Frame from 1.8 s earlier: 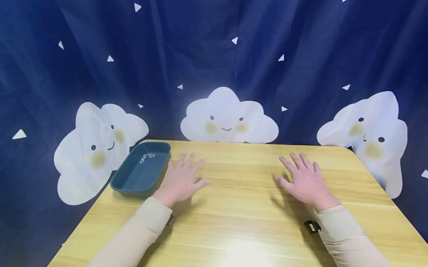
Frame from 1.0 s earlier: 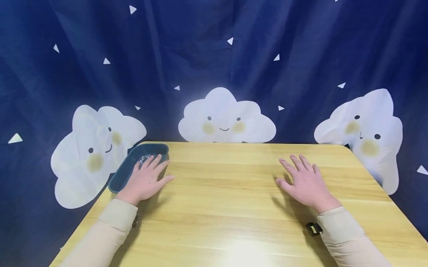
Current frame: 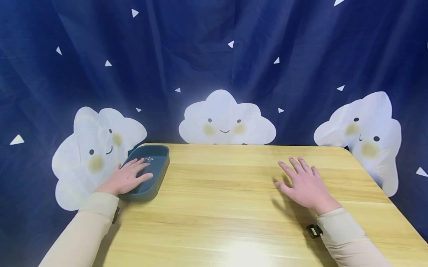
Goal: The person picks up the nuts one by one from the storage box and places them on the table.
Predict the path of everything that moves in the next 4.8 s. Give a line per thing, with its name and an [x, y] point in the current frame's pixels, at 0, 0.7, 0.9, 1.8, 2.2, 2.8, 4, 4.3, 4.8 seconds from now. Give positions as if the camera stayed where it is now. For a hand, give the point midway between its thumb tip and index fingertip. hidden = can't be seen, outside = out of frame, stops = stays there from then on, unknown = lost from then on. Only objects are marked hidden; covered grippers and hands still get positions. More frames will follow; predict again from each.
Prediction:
dark teal plastic storage box: [141, 173] [141, 173] [142, 173] [162, 173] [173, 176] [190, 180] [236, 194] [241, 195] [241, 195]
left hand: [148, 170] [145, 170] [143, 171] [157, 183] [164, 194] [178, 208] [213, 227] [219, 228] [220, 228]
right hand: [278, 173] [276, 172] [277, 172] [278, 170] [278, 170] [277, 169] [271, 168] [265, 167] [246, 168]

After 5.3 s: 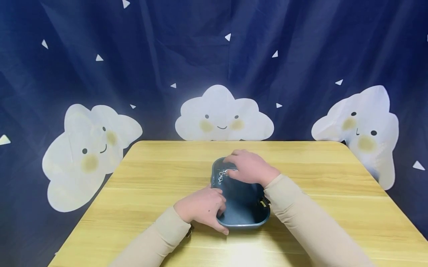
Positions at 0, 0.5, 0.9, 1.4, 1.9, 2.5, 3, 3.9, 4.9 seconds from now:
small silver metal nut: hidden hidden hidden hidden [222, 176] [227, 168] [245, 161] [267, 169] [269, 175]
right hand: [224, 168] [220, 179] [219, 182] [223, 182] [224, 182] [228, 170] [245, 161] [268, 170] [269, 171]

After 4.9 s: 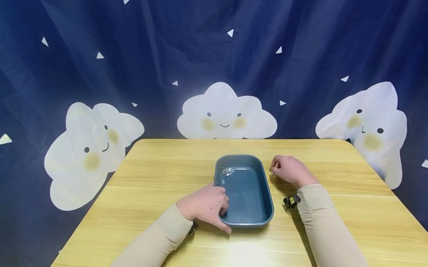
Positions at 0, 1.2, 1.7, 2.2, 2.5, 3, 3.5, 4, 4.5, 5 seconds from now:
small silver metal nut: hidden hidden hidden hidden hidden hidden [222, 182] [225, 178] [227, 173] [240, 164]
right hand: [273, 169] [248, 166] [233, 174] [224, 180] [223, 181] [224, 185] [224, 186] [226, 186] [230, 175] [243, 164]

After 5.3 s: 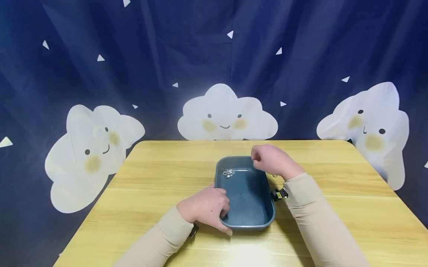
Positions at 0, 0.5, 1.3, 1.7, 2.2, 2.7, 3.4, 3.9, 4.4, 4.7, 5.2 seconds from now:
small silver metal nut: [253, 160] [269, 165] [278, 174] stops
right hand: [254, 162] [271, 166] [279, 175] [278, 175] [278, 171] [270, 167] [251, 167] [239, 170] [232, 174] stops

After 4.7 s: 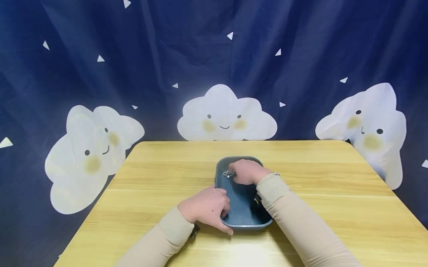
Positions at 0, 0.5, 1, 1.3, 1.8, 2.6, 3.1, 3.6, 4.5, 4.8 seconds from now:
small silver metal nut: hidden hidden [232, 175] [233, 176] [233, 176] [235, 174] [249, 169] [264, 166] [281, 173] [282, 174]
right hand: [231, 176] [231, 176] [233, 179] [235, 181] [236, 180] [237, 177] [251, 171] [267, 168] [283, 172] [283, 174]

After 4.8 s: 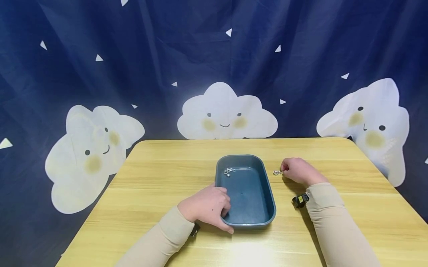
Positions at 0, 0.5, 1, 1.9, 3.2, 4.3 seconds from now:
right hand: [283, 172] [282, 172] [278, 168] [253, 167] [228, 176] [230, 182]

